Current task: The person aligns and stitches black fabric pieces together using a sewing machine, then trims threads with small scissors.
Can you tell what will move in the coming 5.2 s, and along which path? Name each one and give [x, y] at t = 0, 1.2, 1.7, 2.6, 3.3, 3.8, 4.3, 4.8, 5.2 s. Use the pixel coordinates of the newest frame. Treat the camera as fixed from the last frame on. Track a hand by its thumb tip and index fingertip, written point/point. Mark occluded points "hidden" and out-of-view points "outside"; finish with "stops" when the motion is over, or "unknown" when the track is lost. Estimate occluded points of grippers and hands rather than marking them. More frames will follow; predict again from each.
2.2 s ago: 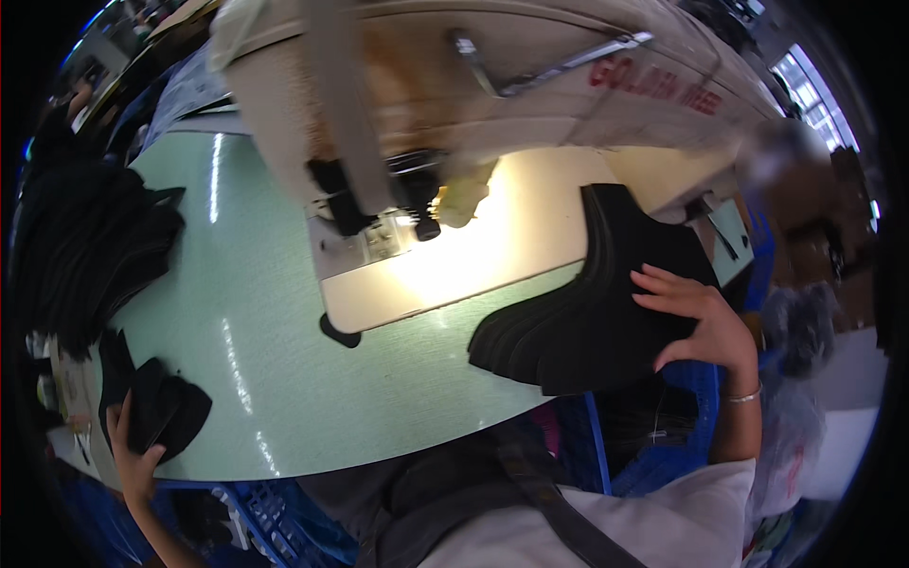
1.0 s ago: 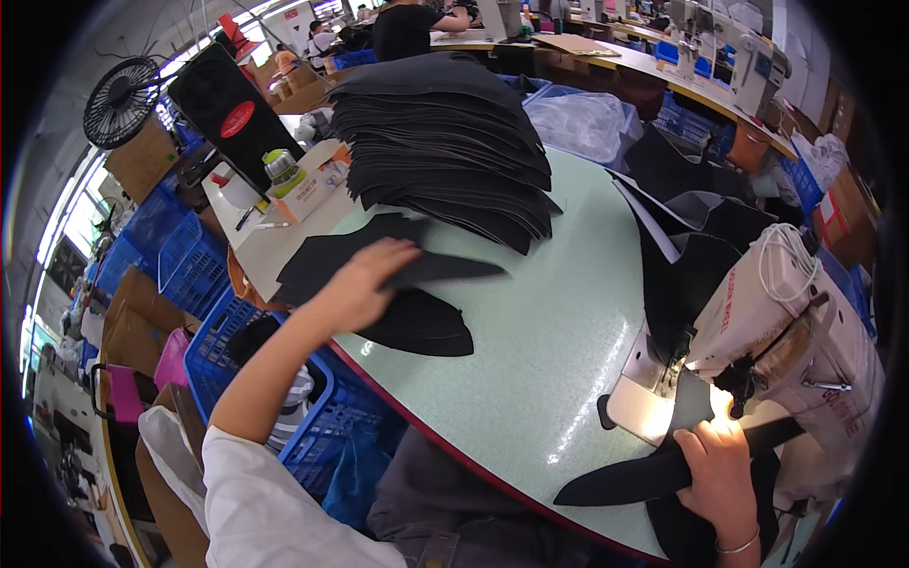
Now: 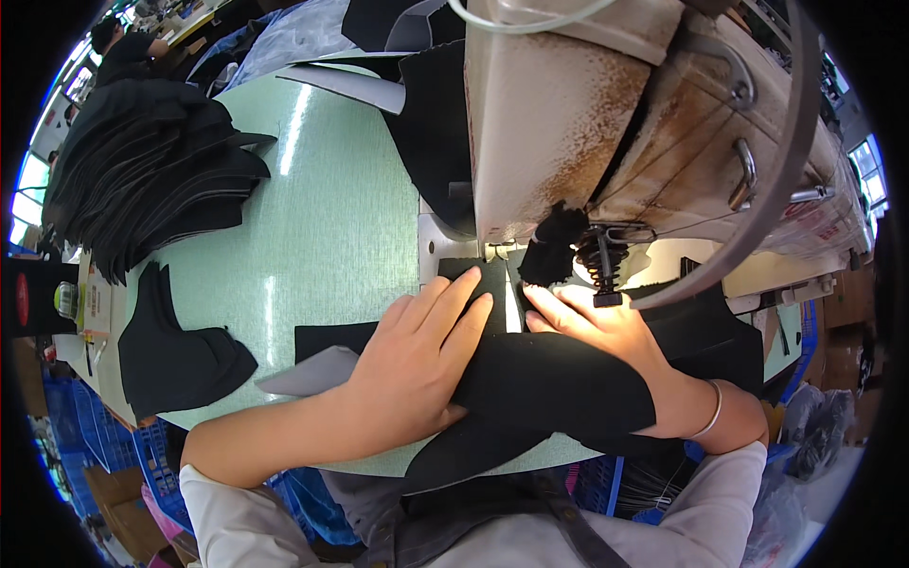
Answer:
black fabric piece: [480, 338] [486, 341] [486, 344] [419, 257] [416, 206] [412, 211] [413, 204] stops
black fabric piece: [534, 315] [513, 300] [514, 295] [518, 285] [558, 314] [551, 322] [536, 321] [553, 314] [533, 331]
left hand: [451, 404]/[486, 306] [460, 376]/[484, 306] [453, 376]/[487, 301] [440, 368]/[488, 311] [399, 315]/[466, 290] [414, 323]/[475, 301] [441, 333]/[485, 294] [450, 322]/[491, 288] [433, 314]/[476, 291]
right hand: [557, 402]/[535, 320] [535, 380]/[516, 334] [538, 376]/[512, 325] [555, 354]/[530, 324] [589, 318]/[558, 285] [572, 314]/[561, 307] [550, 331]/[531, 301] [582, 302]/[585, 294] [571, 322]/[526, 287]

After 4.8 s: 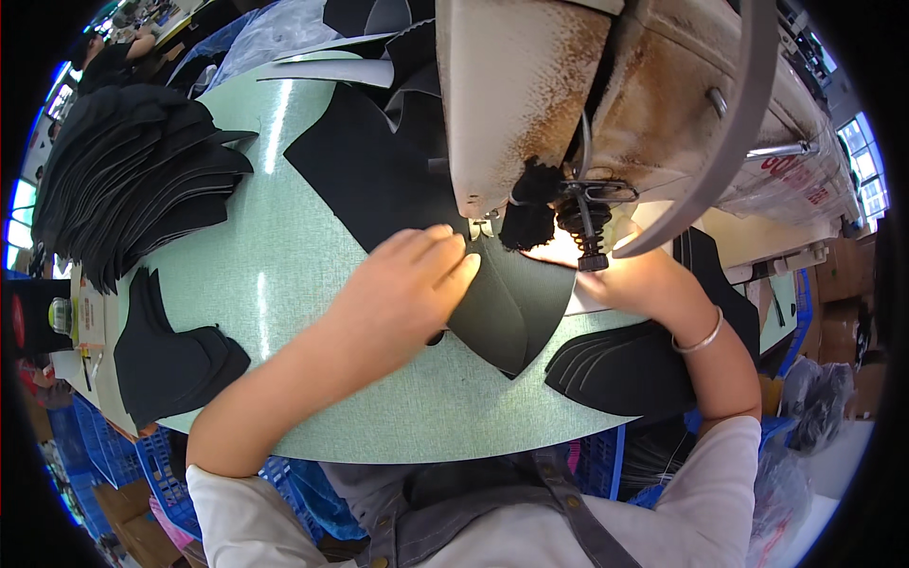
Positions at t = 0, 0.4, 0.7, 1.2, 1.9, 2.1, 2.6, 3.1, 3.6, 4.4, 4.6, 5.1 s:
black fabric piece: [391, 182] [393, 187] [392, 175] [391, 164] [395, 141] [391, 129] [387, 124] [387, 115] [381, 108] stops
black fabric piece: [543, 291] [524, 309] [521, 293] [509, 294] [501, 259] [502, 249] [496, 235] [498, 213] hidden hidden hidden hidden
black fabric piece: [161, 362] [161, 362] [161, 362] [161, 362] [161, 362] [161, 362] [161, 362] [161, 362] [161, 362] [155, 352] [171, 349] [196, 330]
black fabric piece: [660, 362] [660, 362] [660, 362] [660, 362] [660, 362] [660, 362] [660, 362] [660, 362] [660, 362] [680, 334] [680, 334] [584, 323]
left hand: [439, 304]/[479, 267] [422, 297]/[463, 271] [436, 281]/[462, 252] [441, 303]/[465, 276] [432, 280]/[457, 265] [430, 274]/[456, 257] [432, 269]/[454, 255] [440, 262]/[456, 241] [315, 306]/[314, 265] [202, 389]/[173, 348] [186, 388]/[173, 345] [180, 376]/[175, 322]
right hand: [571, 277]/[574, 270] [562, 299]/[514, 265] [542, 282]/[533, 263] [553, 305]/[515, 276] [556, 272]/[512, 249] [550, 266]/[531, 244] [546, 265]/[523, 245] [545, 272]/[507, 231] [620, 322]/[587, 278] [686, 401]/[698, 325] [703, 382]/[690, 325] [608, 376]/[588, 352]

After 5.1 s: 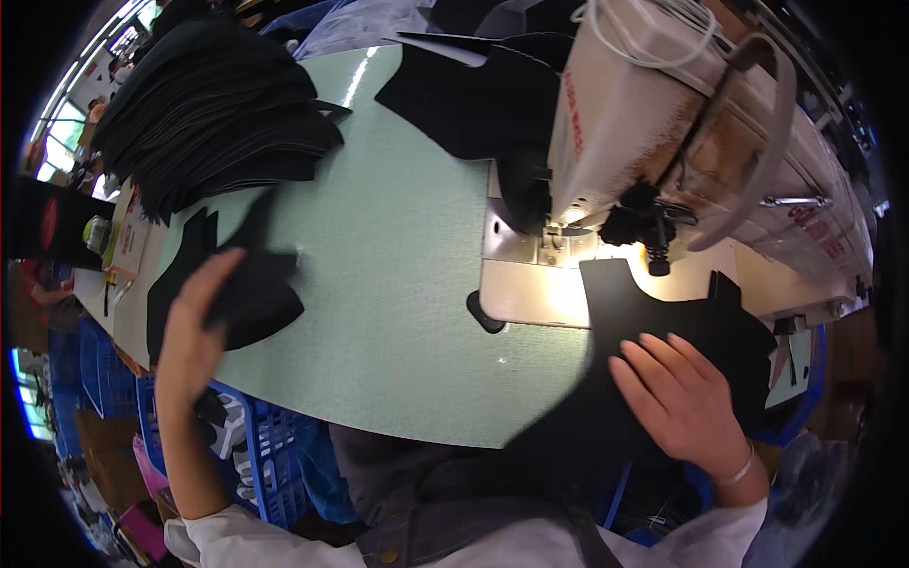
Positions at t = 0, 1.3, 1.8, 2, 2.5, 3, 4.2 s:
black fabric piece: [253, 277] [537, 330] [537, 336] [537, 329] [534, 316] [536, 315] [510, 230]
black fabric piece: [625, 341] [567, 287] [565, 287] [566, 284] [572, 270] stops
left hand: [220, 319]/[230, 265] [509, 349]/[544, 292] [515, 360]/[539, 300] [519, 354]/[543, 297] [521, 334]/[546, 279] [517, 328]/[544, 275] [460, 317]/[531, 290]
right hand: [638, 392]/[626, 366] [582, 351]/[570, 317] [588, 357]/[571, 317] [590, 353]/[574, 316] [588, 350]/[576, 312] [591, 344]/[573, 306] [593, 341]/[571, 292]

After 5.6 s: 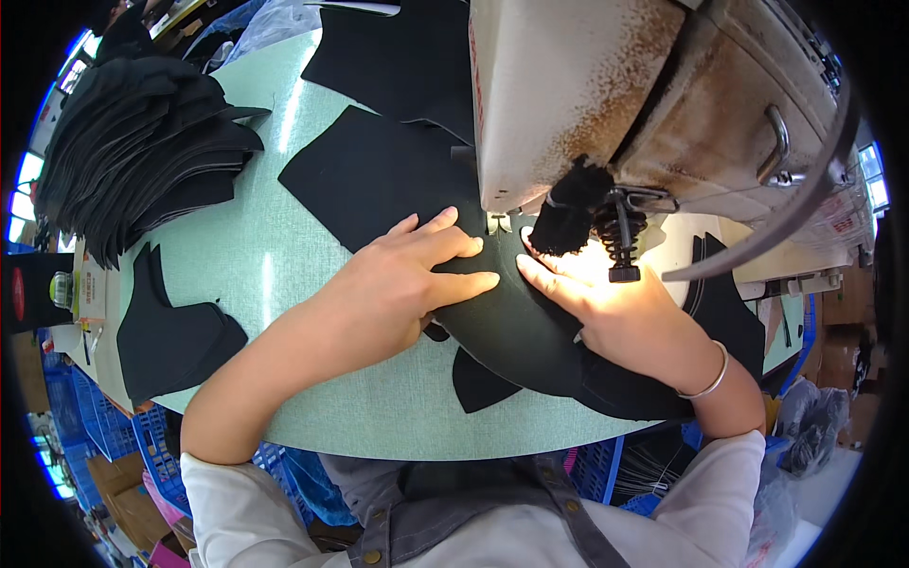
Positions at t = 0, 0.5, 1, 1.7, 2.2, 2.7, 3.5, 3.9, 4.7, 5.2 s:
black fabric piece: [405, 185] [402, 184] [402, 164] [404, 157] [409, 140] [413, 117] [417, 104] [417, 96] [414, 79] [414, 79]
black fabric piece: [547, 305] [537, 299] [549, 296] [533, 299] [519, 274] [520, 246] [518, 224] [519, 213] hidden hidden
black fabric piece: [727, 329] [727, 329] [727, 329] [727, 329] [727, 329] [727, 329] [727, 329] [727, 329] [677, 353] [684, 355]
left hand: [413, 308]/[482, 289] [448, 303]/[495, 263] [416, 272]/[475, 256] [457, 308]/[487, 279] [450, 296]/[475, 277] [443, 267]/[471, 255] [452, 257]/[471, 239] [449, 259]/[472, 228] [197, 372]/[167, 334] [152, 352]/[135, 306]
right hand: [586, 317]/[524, 271] [567, 303]/[506, 247] [585, 276]/[573, 256] [580, 289]/[527, 254] [563, 301]/[528, 275] [560, 265]/[514, 237] [556, 271]/[542, 257] [563, 262]/[520, 225] [680, 406]/[698, 332] [709, 376]/[713, 307]

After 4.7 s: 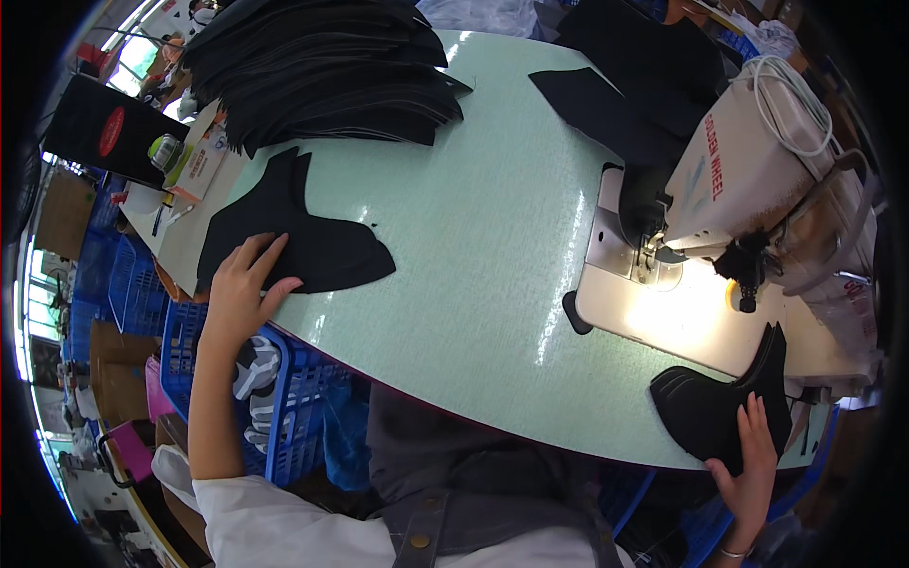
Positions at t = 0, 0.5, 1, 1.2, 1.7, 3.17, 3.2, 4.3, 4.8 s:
black fabric piece: [295, 239] [286, 237] [587, 295] [587, 303] [617, 341] [631, 333] [629, 333] [627, 267] [608, 252]
black fabric piece: [727, 415] [729, 419] [683, 318] [669, 349] [658, 364] [647, 305] [646, 305] [650, 316] [646, 309]
left hand: [297, 285]/[282, 237] [249, 249]/[251, 199] [488, 362]/[567, 311] [471, 347]/[549, 307] [546, 361]/[610, 320] [576, 349]/[619, 295] [576, 349]/[619, 295] [546, 321]/[620, 300] [535, 349]/[618, 316]
right hand: [710, 468]/[745, 407] [740, 449]/[762, 387] [673, 375]/[664, 343] [681, 362]/[686, 339] [672, 392]/[657, 347] [650, 361]/[649, 320] [651, 359]/[651, 319] [675, 347]/[669, 323] [657, 381]/[648, 333]

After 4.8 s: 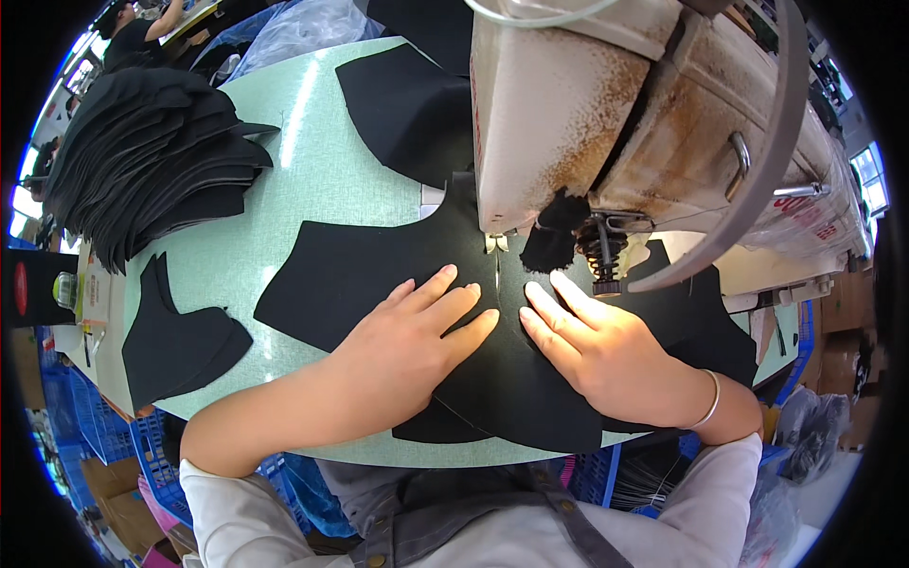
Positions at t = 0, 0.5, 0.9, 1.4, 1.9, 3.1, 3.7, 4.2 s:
black fabric piece: [426, 263] [409, 209] [405, 216] [404, 184] [419, 175] [431, 152] [430, 128] [426, 111]
black fabric piece: [523, 291] [554, 305] [525, 311] [553, 303] [542, 318] [515, 296] [514, 274] [512, 254]
left hand: [415, 373]/[490, 312] [401, 304]/[477, 289] [415, 334]/[488, 292] [426, 303]/[488, 279] [410, 302]/[466, 288] [451, 320]/[479, 296] [445, 291]/[468, 273] [439, 267]/[469, 254]
right hand: [566, 361]/[533, 316] [594, 316]/[549, 284] [572, 328]/[521, 288] [584, 292]/[551, 268] [566, 302]/[564, 291] [554, 324]/[524, 297] [555, 285]/[521, 259] [543, 267]/[527, 252]

